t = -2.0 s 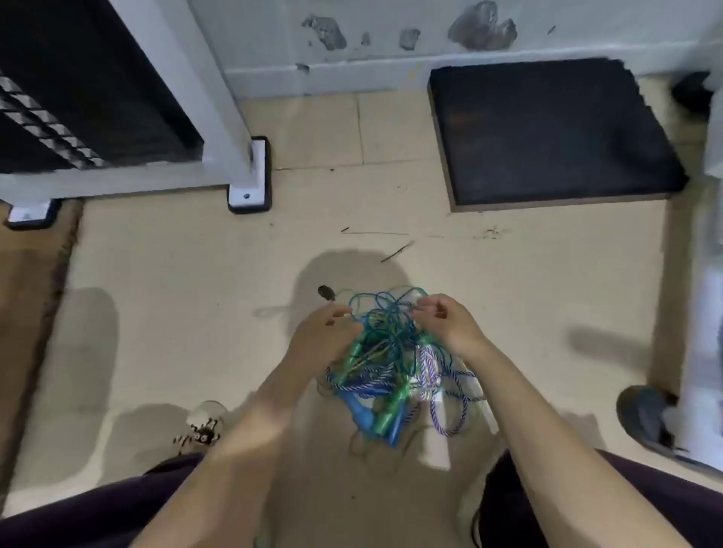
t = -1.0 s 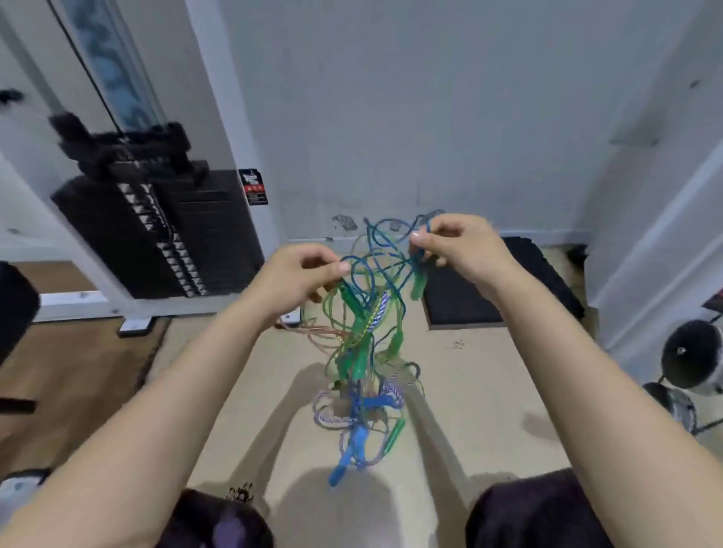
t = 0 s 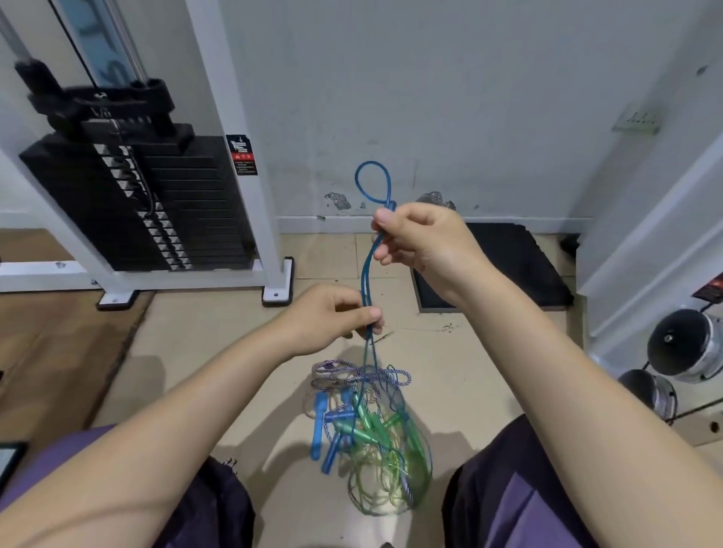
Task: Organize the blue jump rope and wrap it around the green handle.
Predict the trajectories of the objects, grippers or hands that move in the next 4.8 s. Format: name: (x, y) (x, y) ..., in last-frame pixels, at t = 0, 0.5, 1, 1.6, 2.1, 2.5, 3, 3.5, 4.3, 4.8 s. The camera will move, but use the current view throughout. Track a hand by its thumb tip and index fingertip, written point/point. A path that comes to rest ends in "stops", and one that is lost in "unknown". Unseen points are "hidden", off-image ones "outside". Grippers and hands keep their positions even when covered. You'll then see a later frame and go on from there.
blue jump rope with green handles: (367, 282) (352, 278) (362, 320) (357, 322) (344, 301) (340, 324) (330, 305) (337, 305) (334, 296) (335, 320)
left hand: (376, 310)/(379, 323) (345, 231)/(355, 246) (367, 307)/(363, 295) (355, 308)/(350, 311) (351, 308)/(352, 319) (339, 288)/(339, 310) (311, 299)/(310, 320) (326, 299)/(334, 320) (320, 292)/(326, 309) (319, 322)/(326, 335)
right hand: (377, 213)/(376, 230) (364, 289)/(359, 285) (356, 274)/(356, 278) (360, 261)/(367, 273) (365, 257)/(365, 267) (339, 310)/(348, 290) (375, 264)/(381, 262) (336, 313)/(344, 288) (351, 305)/(343, 278) (349, 288)/(351, 288)

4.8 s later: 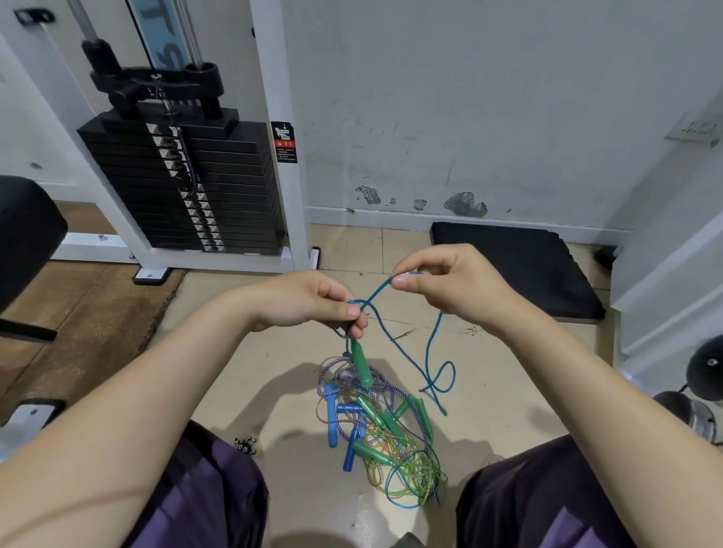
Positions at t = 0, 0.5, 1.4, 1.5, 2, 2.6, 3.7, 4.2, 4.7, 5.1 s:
blue jump rope with green handles: (375, 311) (364, 290) (366, 295) (358, 300) (381, 300) (373, 314) (388, 324) (396, 327) (390, 309) (378, 313)
left hand: (359, 311)/(365, 325) (358, 265)/(375, 275) (366, 274)/(370, 285) (376, 278)/(379, 290) (364, 309)/(368, 319) (376, 293)/(378, 304) (367, 279)/(364, 288) (371, 270)/(369, 279) (388, 275)/(389, 287) (380, 289)/(366, 301)
right hand: (392, 280)/(395, 280) (398, 274)/(394, 267) (396, 287)/(399, 273) (388, 296)/(393, 271) (400, 262)/(402, 266) (379, 302)/(386, 275) (421, 290)/(414, 282) (393, 334)/(398, 328) (393, 291)/(396, 291) (408, 266)/(413, 270)

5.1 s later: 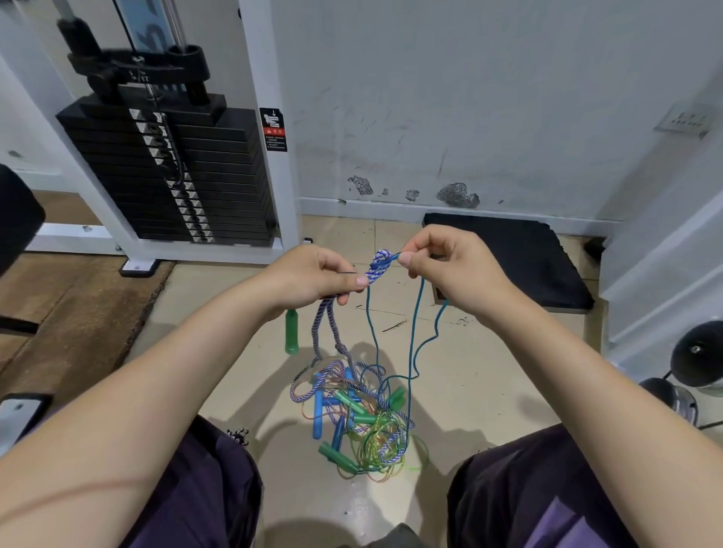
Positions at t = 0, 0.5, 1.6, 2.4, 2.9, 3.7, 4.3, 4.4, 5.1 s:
blue jump rope with green handles: (369, 303) (351, 277) (358, 276) (378, 293) (366, 299) (370, 310) (368, 305) (374, 293) (359, 290)
left hand: (371, 279)/(357, 291) (343, 252)/(346, 257) (357, 244)/(359, 267) (372, 269)/(375, 291) (354, 292)/(349, 313) (368, 283)/(380, 279) (363, 300)/(358, 321) (370, 275)/(367, 297) (355, 293)/(352, 306)
right hand: (399, 255)/(404, 259) (415, 251)/(417, 253) (407, 257)/(415, 254) (395, 264)/(401, 242) (400, 262)/(410, 268) (375, 296)/(387, 274) (405, 264)/(401, 258) (390, 272)/(391, 255) (400, 269)/(403, 261)

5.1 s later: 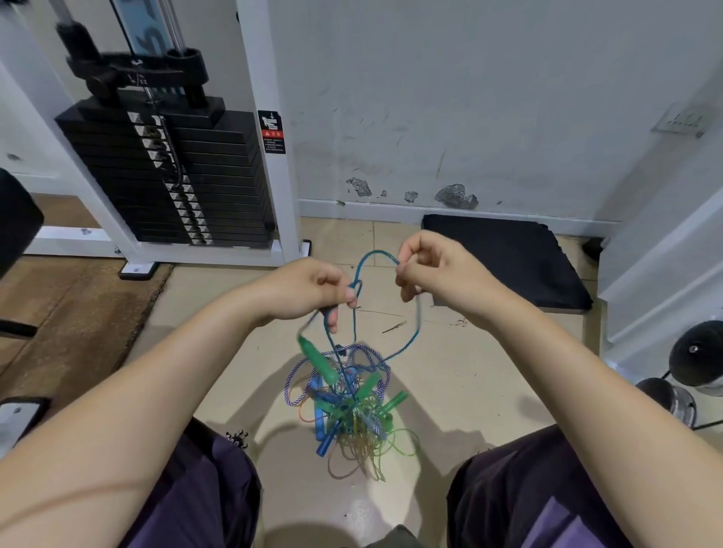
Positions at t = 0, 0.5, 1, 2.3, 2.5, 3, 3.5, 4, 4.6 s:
blue jump rope with green handles: (357, 292) (367, 306) (365, 281) (376, 292) (373, 288) (368, 284) (363, 289) (335, 301) (363, 287)
left hand: (353, 295)/(350, 308) (363, 299)/(367, 305) (368, 289)/(377, 294) (370, 303)/(367, 311) (352, 302)/(350, 313) (358, 294)/(362, 311) (371, 293)/(378, 310) (367, 303)/(374, 300) (371, 312)/(358, 315)
right hand: (398, 271)/(400, 263) (370, 289)/(378, 289) (386, 276)/(387, 261) (384, 278)/(396, 280) (406, 273)/(415, 273) (393, 281)/(401, 284) (378, 294)/(384, 294) (388, 279)/(391, 281) (382, 269)/(384, 270)

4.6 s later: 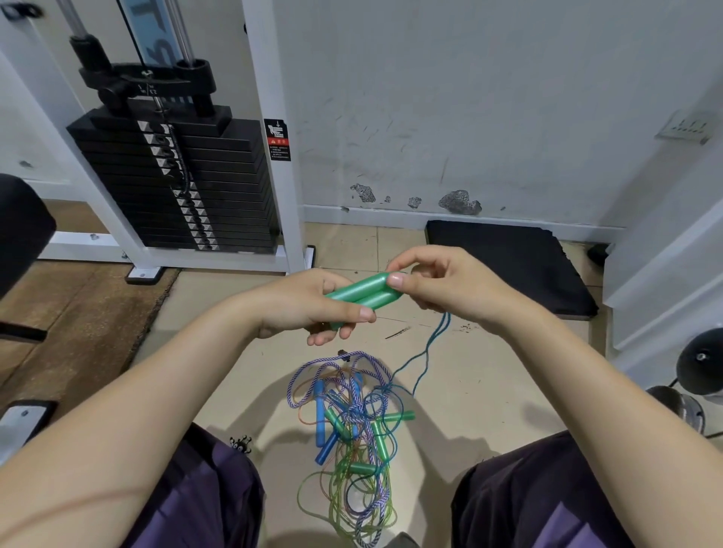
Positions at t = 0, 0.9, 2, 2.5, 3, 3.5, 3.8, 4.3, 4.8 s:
blue jump rope with green handles: (367, 294) (325, 210) (372, 308) (392, 322) (386, 283) (384, 255) (381, 246) (373, 244) (367, 247)
left hand: (375, 318)/(362, 322) (328, 223)/(328, 246) (363, 326)/(344, 331) (394, 319)/(374, 341) (382, 292)/(377, 314) (371, 263)/(374, 286) (372, 255)/(374, 278) (380, 261)/(367, 279) (359, 255)/(347, 263)
right hand: (386, 276)/(388, 277) (407, 269)/(415, 263) (384, 293)/(384, 289) (372, 290)/(388, 279) (381, 284)/(383, 280) (394, 272)/(380, 269) (387, 274)/(376, 264) (377, 250)/(380, 271) (362, 275)/(374, 299)

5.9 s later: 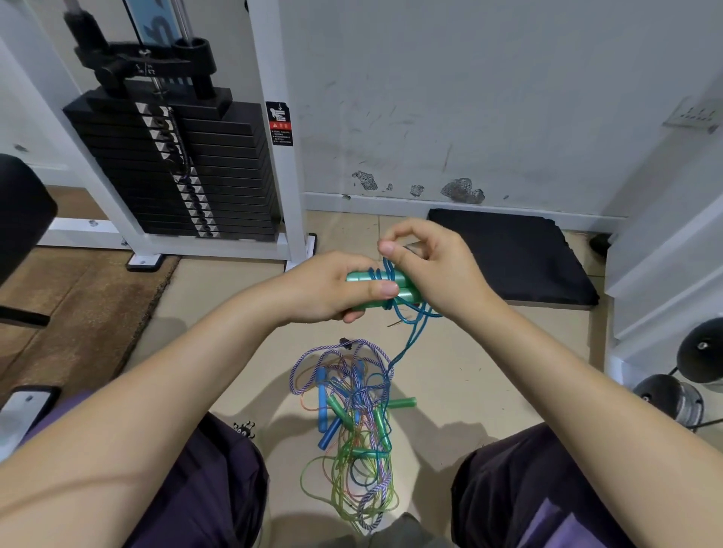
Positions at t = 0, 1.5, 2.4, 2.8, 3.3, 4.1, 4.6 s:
blue jump rope with green handles: (390, 285) (387, 286) (368, 239) (390, 291) (391, 284) (340, 214) (386, 301)
left hand: (397, 283)/(379, 299) (387, 283)/(384, 293) (360, 232)/(355, 251) (394, 289)/(387, 295) (394, 284)/(371, 315) (338, 211)/(336, 245) (384, 303)/(365, 321)
right hand: (382, 245)/(387, 247) (386, 252)/(393, 266) (399, 234)/(401, 248) (390, 251)/(399, 271) (382, 243)/(391, 244) (370, 265)/(378, 269) (376, 280)/(392, 277)

